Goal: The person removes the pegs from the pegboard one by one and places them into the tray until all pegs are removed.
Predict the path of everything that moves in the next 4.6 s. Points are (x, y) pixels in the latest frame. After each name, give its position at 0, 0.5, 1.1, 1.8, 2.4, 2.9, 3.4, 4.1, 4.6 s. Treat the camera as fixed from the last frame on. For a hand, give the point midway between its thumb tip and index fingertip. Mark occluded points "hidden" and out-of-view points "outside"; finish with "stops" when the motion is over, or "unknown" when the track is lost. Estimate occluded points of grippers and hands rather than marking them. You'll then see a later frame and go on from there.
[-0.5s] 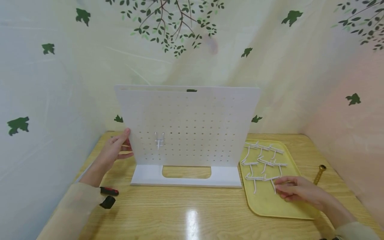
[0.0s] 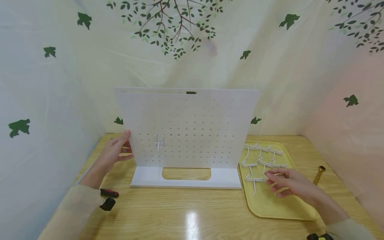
white peg hook: (159, 143) (159, 143) (159, 143) (159, 143) (159, 143) (159, 143) (156, 142) (190, 136) (224, 141)
right hand: (268, 175) (231, 161) (197, 162) (163, 152) (155, 148) (156, 147) (154, 148) (188, 144) (224, 150)

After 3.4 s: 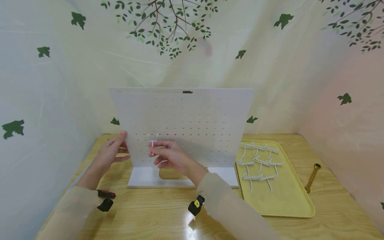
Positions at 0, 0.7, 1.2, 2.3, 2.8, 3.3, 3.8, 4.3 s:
white peg hook: (153, 142) (187, 136) (220, 141) (278, 165) (284, 178) (284, 180) stops
right hand: (151, 149) (185, 144) (221, 149) (276, 171) (283, 185) stops

